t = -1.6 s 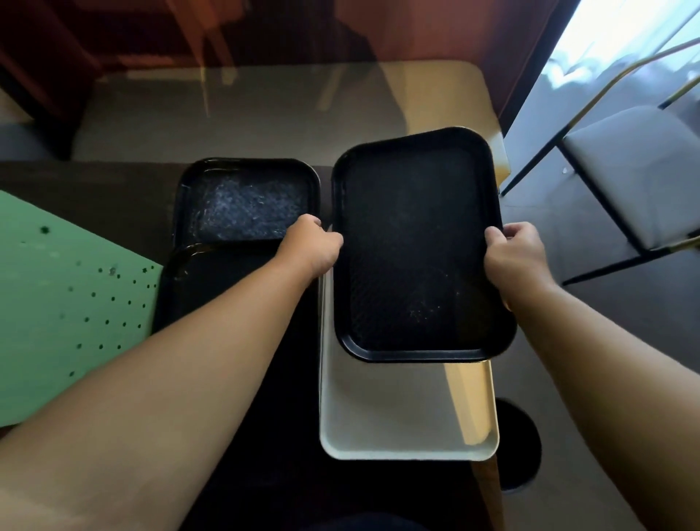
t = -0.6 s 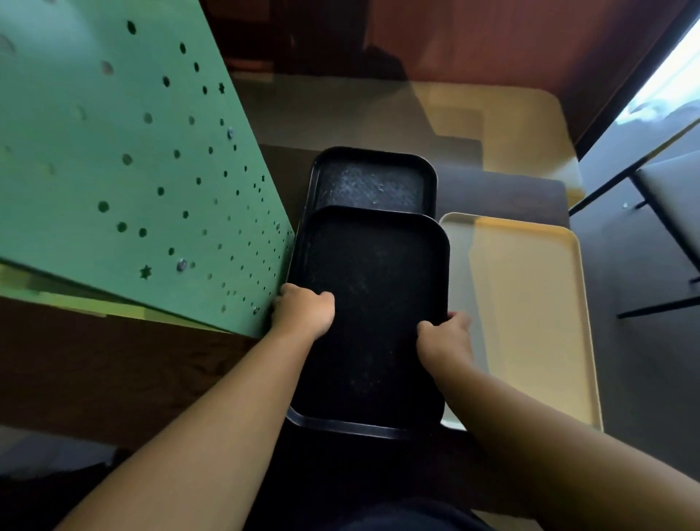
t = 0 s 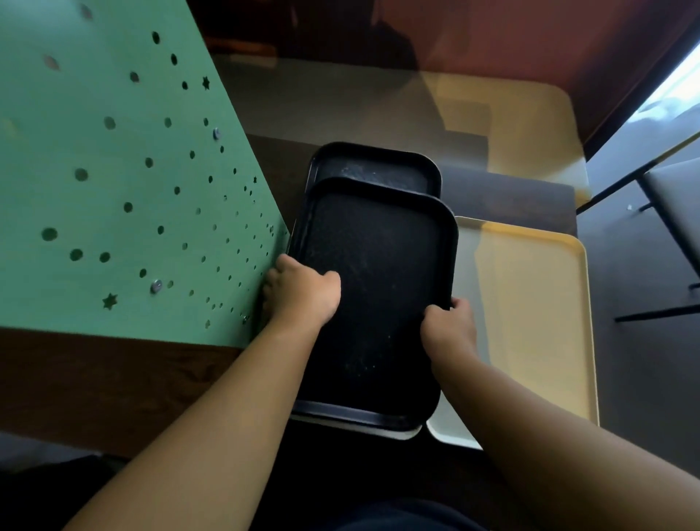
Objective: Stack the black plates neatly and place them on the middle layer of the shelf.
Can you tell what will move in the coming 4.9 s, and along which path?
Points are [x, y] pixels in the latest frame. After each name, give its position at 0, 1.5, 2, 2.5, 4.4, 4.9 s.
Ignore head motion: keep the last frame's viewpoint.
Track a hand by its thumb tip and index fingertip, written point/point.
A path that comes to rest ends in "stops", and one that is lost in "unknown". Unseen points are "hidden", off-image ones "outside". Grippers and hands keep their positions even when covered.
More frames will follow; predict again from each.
black textured tray: [372, 298] [406, 260] [517, 208] outside hidden hidden
scuffed black tray: [375, 172] hidden hidden [672, 227] hidden hidden
left hand: [326, 276]/[281, 259] [353, 239]/[341, 244] [374, 160]/[383, 175] outside unknown
right hand: [433, 313]/[435, 301] [467, 225]/[458, 239] [616, 208]/[606, 221] outside unknown

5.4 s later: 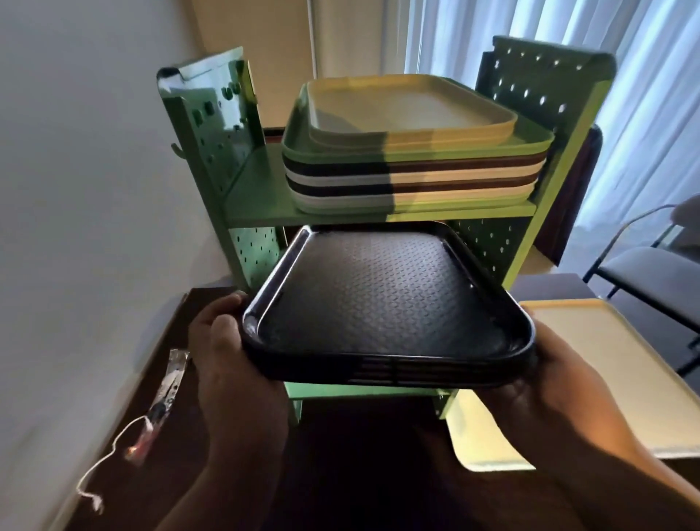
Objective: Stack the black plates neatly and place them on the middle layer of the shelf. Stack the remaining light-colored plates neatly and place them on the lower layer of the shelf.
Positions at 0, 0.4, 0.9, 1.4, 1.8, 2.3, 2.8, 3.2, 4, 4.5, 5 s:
black textured tray: [385, 293] [384, 305] [380, 297] [342, 341] stops
beige tray: [607, 367] [607, 367] [607, 367] [607, 367] [607, 367] [622, 364] [626, 371] [612, 351] [509, 383] [501, 379] [520, 380]
left hand: [253, 321]/[250, 305] [283, 342]/[282, 336] [288, 328]/[286, 320] [357, 314]/[368, 307] [574, 357]/[578, 346] [634, 409]/[599, 384] [626, 431]/[588, 410] [562, 394]/[560, 393] [457, 445]/[448, 424] [475, 454]/[458, 440] [468, 445]/[460, 425]
right hand: [511, 314]/[486, 311] [470, 346]/[455, 343] [464, 331]/[454, 341] [489, 317]/[464, 368] [566, 340]/[549, 356] [695, 392]/[695, 392] outside [685, 377]/[680, 395] [577, 408]/[565, 411] [573, 418]/[554, 410] [585, 395]/[585, 404]

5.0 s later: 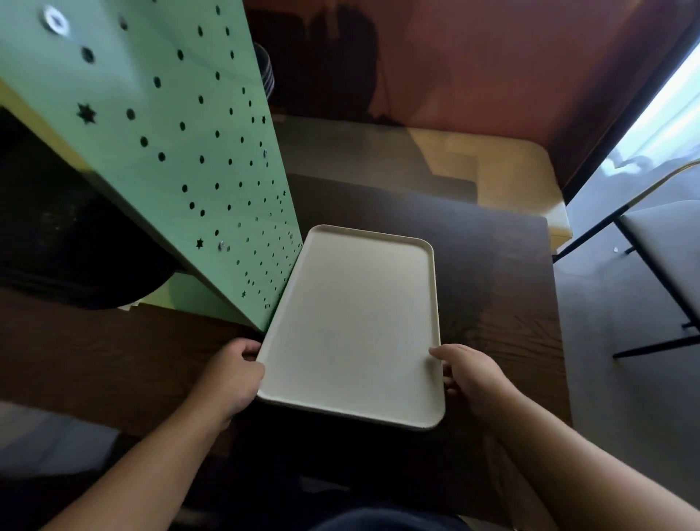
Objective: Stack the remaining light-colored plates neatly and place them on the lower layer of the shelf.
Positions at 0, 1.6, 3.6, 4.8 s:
beige tray: [359, 323] outside outside [145, 296]
pale green tray: hidden [145, 301] [26, 353] hidden
left hand: [254, 374]/[265, 352] outside outside [93, 313]/[92, 297]
right hand: [433, 356]/[429, 364] [250, 289]/[216, 369] [77, 364]/[61, 374] [219, 334]/[207, 335]

